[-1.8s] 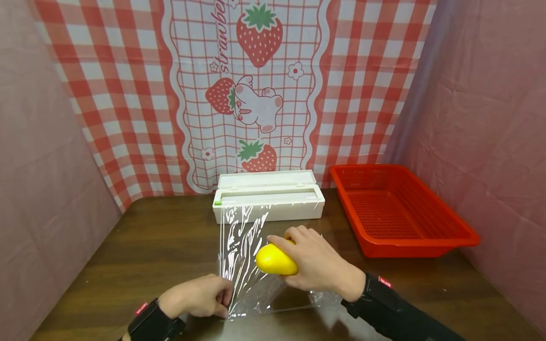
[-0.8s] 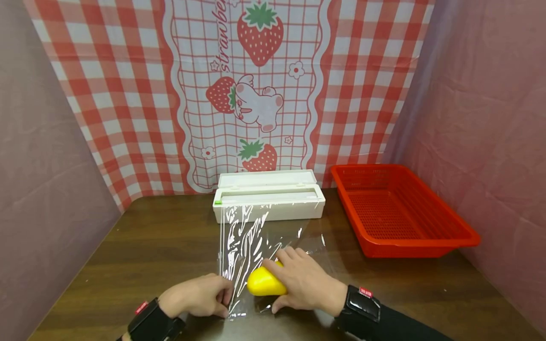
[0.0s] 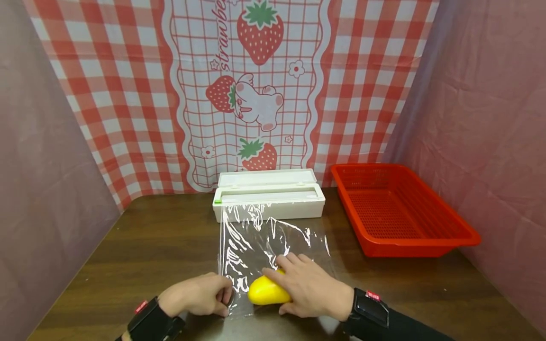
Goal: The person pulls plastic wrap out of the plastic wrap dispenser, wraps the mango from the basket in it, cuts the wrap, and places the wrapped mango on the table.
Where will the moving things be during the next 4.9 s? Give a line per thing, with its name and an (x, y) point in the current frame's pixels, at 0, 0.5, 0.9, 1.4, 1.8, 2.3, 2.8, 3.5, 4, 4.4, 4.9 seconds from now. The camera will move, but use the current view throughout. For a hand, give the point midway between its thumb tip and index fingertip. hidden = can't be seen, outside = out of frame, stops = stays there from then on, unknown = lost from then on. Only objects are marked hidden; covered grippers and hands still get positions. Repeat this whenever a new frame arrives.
left hand: (233, 307) (233, 305) (232, 306) (232, 306) (233, 306) (233, 306) (235, 305) (251, 280) (276, 287) stops
right hand: (275, 289) (277, 289) (279, 290) (281, 285) (281, 285) (280, 291) (280, 284) (282, 285) (281, 284) (283, 284) (292, 277)

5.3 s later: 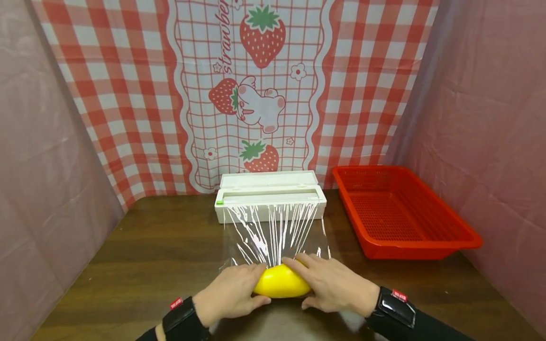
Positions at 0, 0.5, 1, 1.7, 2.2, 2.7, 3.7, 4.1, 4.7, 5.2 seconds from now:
yellow mango: (282, 281) (281, 277) (280, 269) (282, 261) (282, 258) (284, 257) (286, 254) (285, 252) (281, 249) (279, 240)
clear plastic wrap sheet: (276, 254) (276, 252) (276, 248) (276, 245) (277, 243) (278, 244) (278, 243) (278, 242) (276, 239) (276, 233)
left hand: (273, 282) (273, 280) (272, 265) (273, 255) (272, 249) (273, 244) (283, 260) (281, 258) (280, 251) (281, 240)
right hand: (296, 282) (298, 275) (295, 263) (296, 252) (296, 246) (297, 246) (296, 242) (296, 235) (292, 251) (290, 239)

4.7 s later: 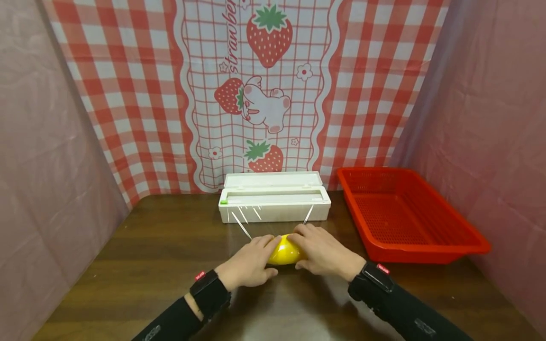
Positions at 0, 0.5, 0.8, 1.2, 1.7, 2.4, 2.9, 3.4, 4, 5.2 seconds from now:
yellow mango: (285, 250) (283, 241) (285, 235) (284, 231) (283, 226) stops
clear plastic wrap sheet: (281, 240) (280, 234) (281, 231) (281, 226) (280, 224) (279, 223) (279, 225) stops
left hand: (284, 252) (285, 241) (286, 235) (281, 228) (280, 223) (275, 219) (275, 218) (274, 217) (272, 219) (236, 195)
right hand: (297, 252) (294, 240) (295, 234) (294, 227) (294, 222) (296, 215) (298, 216) (298, 217) (297, 218) (323, 203)

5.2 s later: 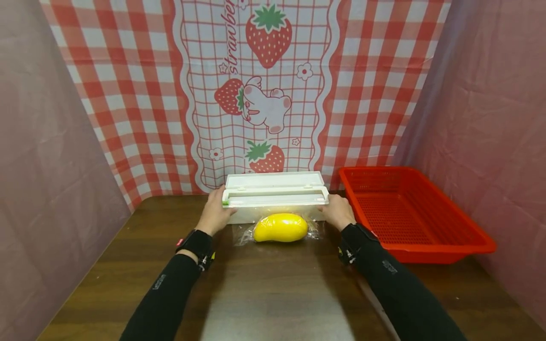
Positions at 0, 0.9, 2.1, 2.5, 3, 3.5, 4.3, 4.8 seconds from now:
right hand: (324, 203) (330, 204) (329, 205) (329, 205) (325, 198) (289, 194) (240, 205) (230, 206)

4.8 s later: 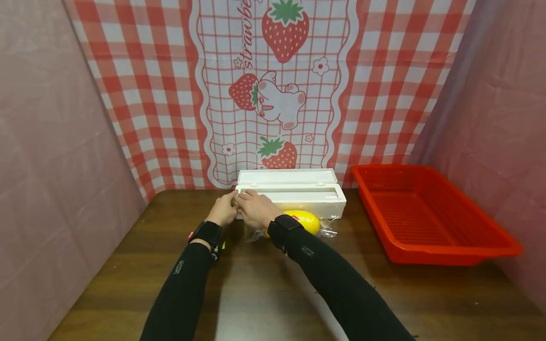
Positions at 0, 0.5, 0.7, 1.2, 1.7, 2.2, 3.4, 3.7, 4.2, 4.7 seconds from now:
green slide cutter: (238, 200) (237, 201) (237, 201) (239, 200) (243, 200) (248, 201) (253, 199) (255, 199) stops
right hand: (243, 203) (244, 203) (246, 203) (249, 201) (251, 202) (256, 203) (261, 201) (262, 201) stops

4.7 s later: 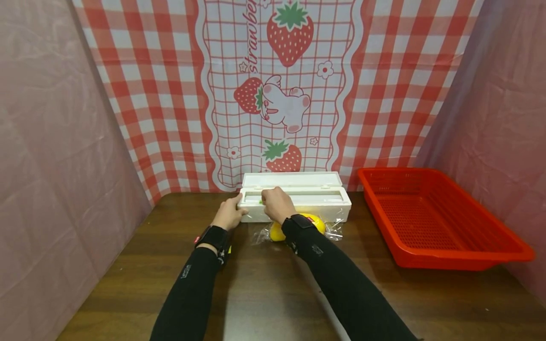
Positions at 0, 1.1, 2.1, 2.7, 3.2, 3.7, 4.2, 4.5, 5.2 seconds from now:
green slide cutter: (263, 202) (266, 202) (271, 202) (272, 203) (275, 202) stops
right hand: (271, 204) (275, 203) (281, 204) (282, 205) (285, 206) stops

